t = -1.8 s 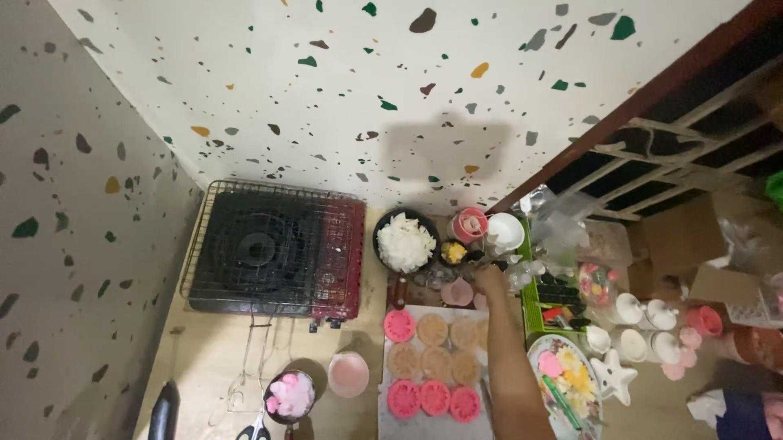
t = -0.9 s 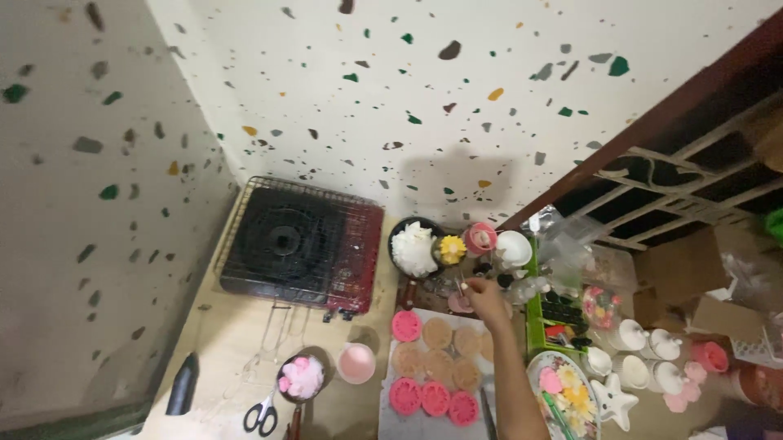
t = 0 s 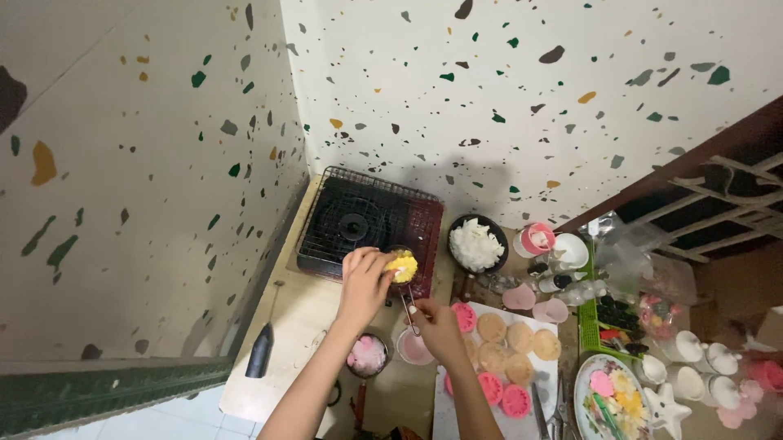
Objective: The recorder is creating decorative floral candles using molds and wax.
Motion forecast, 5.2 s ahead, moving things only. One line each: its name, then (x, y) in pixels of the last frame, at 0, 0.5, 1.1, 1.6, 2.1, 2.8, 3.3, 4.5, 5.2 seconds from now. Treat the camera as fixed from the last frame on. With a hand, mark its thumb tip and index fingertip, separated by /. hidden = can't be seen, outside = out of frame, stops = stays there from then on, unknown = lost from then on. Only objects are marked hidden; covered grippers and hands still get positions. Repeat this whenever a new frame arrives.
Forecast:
small metal melting cup with yellow wax: (403, 265) (395, 266) (376, 247) (355, 217) (353, 215) (352, 220) stops
left hand: (395, 273)/(393, 254) (384, 268)/(384, 256) (349, 273)/(346, 251) (297, 358)/(303, 364) (337, 312)/(325, 295) (352, 264)/(340, 267) (347, 267)/(342, 278) (338, 271)/(344, 278) (337, 271)/(344, 279)
right hand: (413, 309)/(409, 311) (407, 312)/(403, 311) (388, 289)/(381, 291) (356, 257)/(355, 257) (436, 322)/(427, 322) (411, 309)/(402, 313) (398, 304)/(413, 304) (414, 309)/(408, 305) (414, 308)/(406, 304)

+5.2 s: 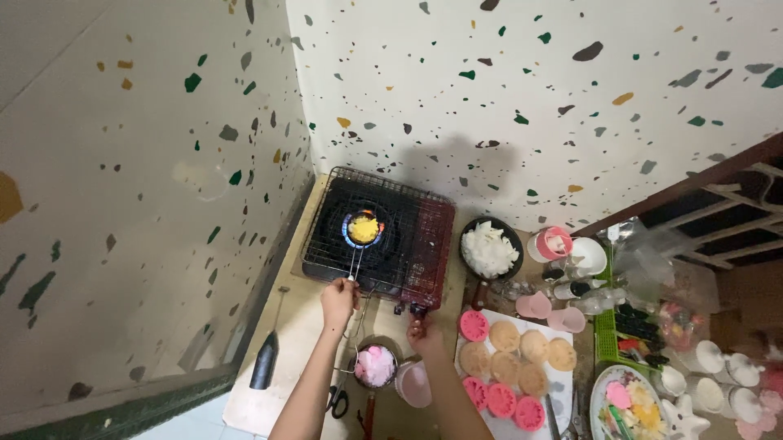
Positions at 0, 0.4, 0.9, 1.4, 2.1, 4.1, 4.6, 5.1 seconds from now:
left hand: (350, 278)/(358, 286) (338, 286)/(340, 291) (373, 262)/(370, 252) (382, 236)/(383, 227) (357, 227)/(353, 227) (378, 420)/(383, 411) (446, 385)/(461, 396) (501, 410)/(516, 412)
right hand: (427, 312)/(419, 308) (446, 325)/(450, 329) (470, 346)/(463, 351) (496, 372)/(489, 372) (509, 377)/(503, 380) outside/(475, 431) outside/(507, 426) (528, 430)/(525, 411)

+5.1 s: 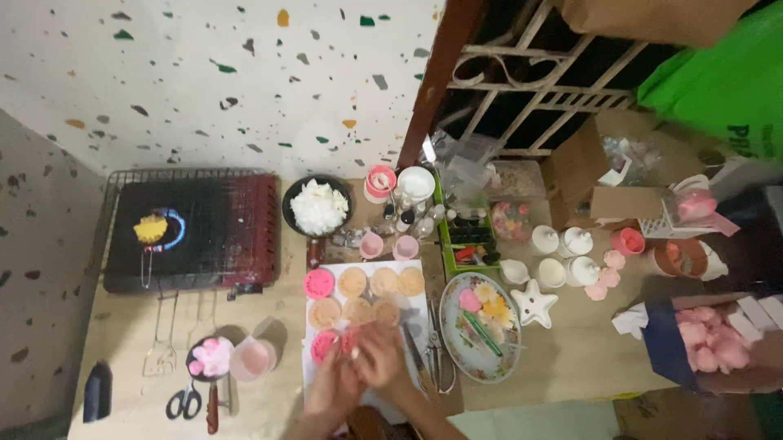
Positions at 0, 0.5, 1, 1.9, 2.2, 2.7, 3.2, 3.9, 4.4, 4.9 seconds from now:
black-handled scissors: (187, 396) (187, 396) (187, 396) (187, 396) (187, 396) (171, 397) (176, 402) (215, 429) (244, 425) (265, 420)
small translucent pink cup: (371, 246) (373, 247) (310, 283) (290, 294) stops
left hand: (338, 344)/(361, 339) (288, 378)/(299, 384) (275, 416)/(287, 417) (246, 396)/(231, 400) (205, 413)/(196, 410) (192, 396)/(166, 390) (192, 402)/(165, 395) (209, 422)/(215, 416) (207, 402)/(215, 388) (155, 396)/(155, 388)
right hand: (362, 352)/(356, 335) (378, 279)/(379, 252) (319, 297)/(315, 292) (347, 418)/(346, 407) (270, 378)/(275, 334) (280, 367)/(291, 338) (278, 427)/(290, 419) (247, 431)/(244, 425) (250, 438)/(247, 431) (266, 438)/(266, 432)

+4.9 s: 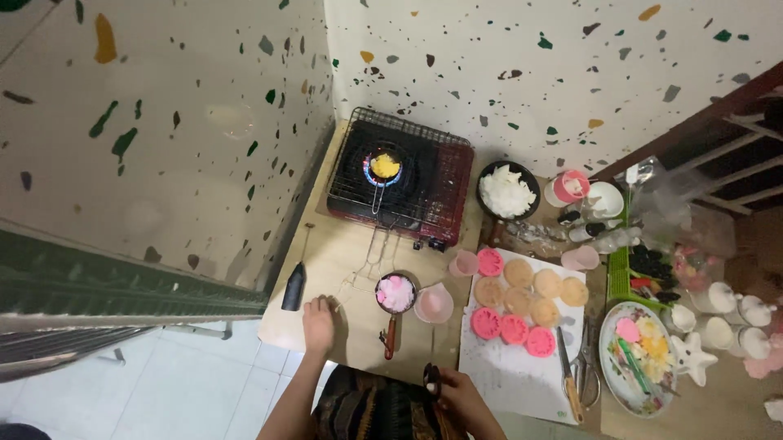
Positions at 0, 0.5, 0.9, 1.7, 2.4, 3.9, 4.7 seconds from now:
black-handled scissors: (432, 370) (459, 364) (478, 374) (505, 419) (541, 416) (547, 423) (555, 417)
thin white candle wick: hidden (427, 316) (456, 329) (465, 379) hidden (511, 401) hidden
left hand: (328, 309)/(328, 302) (417, 322)/(426, 318) (448, 333)/(455, 329) (488, 372)/(505, 364) (463, 372)/(473, 355) (523, 387)/(547, 380) (459, 376)/(476, 364)
right hand: (430, 386)/(424, 380) (467, 388)/(465, 375) (481, 396)/(488, 392) (502, 434)/outside (540, 418)/(533, 434) (553, 439)/outside (556, 426)/outside

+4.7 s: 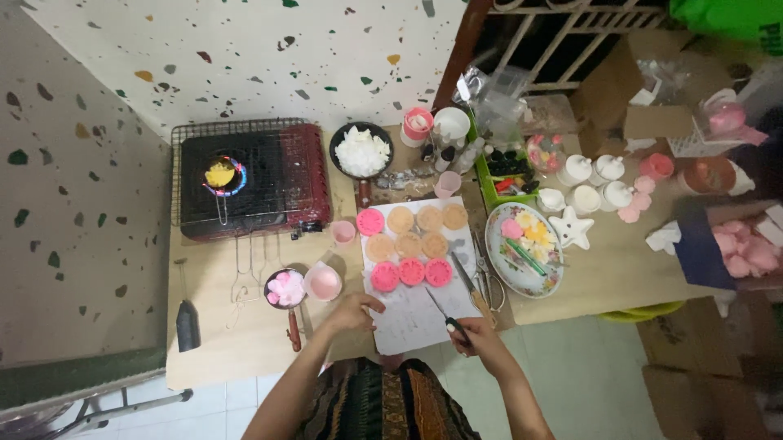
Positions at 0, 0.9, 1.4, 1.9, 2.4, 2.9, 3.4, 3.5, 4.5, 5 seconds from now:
black-handled scissors: (449, 320) (419, 327) (421, 325) (421, 325) (424, 324) (432, 326) (444, 334) (440, 336) (420, 318) (426, 316)
thin white candle wick: hidden (389, 290) (388, 285) (385, 273) (385, 305) (380, 302) hidden hidden (388, 282) (388, 296)
left hand: (372, 324)/(384, 307) (385, 290)/(385, 267) (389, 288)/(388, 266) (386, 276)/(388, 263) (382, 312)/(397, 295) (374, 312)/(397, 291) (378, 311)/(384, 299) (378, 309)/(379, 290) (389, 284)/(394, 256) (384, 300)/(397, 285)
right hand: (451, 327)/(459, 341) (429, 343)/(436, 343) (425, 336)/(441, 338) (429, 339)/(445, 340) (430, 340)/(444, 341) (435, 337)/(442, 345) (445, 342)/(450, 354) (442, 344)/(448, 357) (436, 333)/(453, 327) (439, 331)/(455, 328)

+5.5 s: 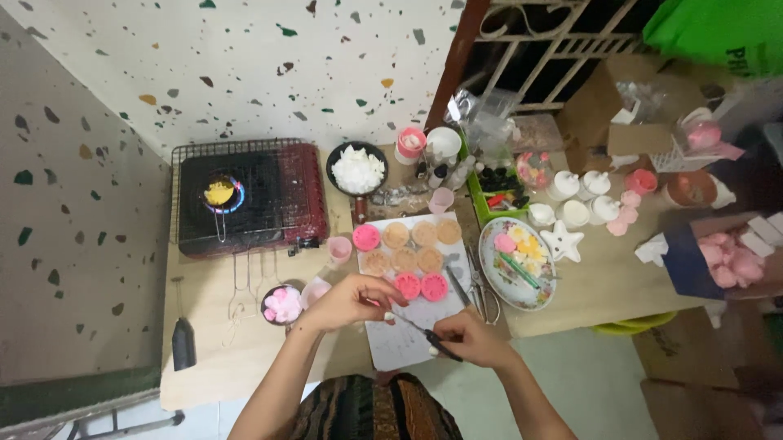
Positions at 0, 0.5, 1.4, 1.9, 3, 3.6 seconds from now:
black-handled scissors: (428, 335) (446, 353) (411, 324) (407, 345) (402, 363) (398, 361)
left hand: (382, 318)/(403, 302) (370, 332)/(380, 315) (238, 357)/(241, 343) (221, 342)/(214, 334) (237, 324)/(226, 316) (236, 325)/(232, 326)
right hand: (434, 347)/(451, 350) (450, 361)/(457, 373) (414, 330)/(417, 344) (404, 347)/(408, 364) (399, 362)/(403, 380) (396, 360)/(398, 379)

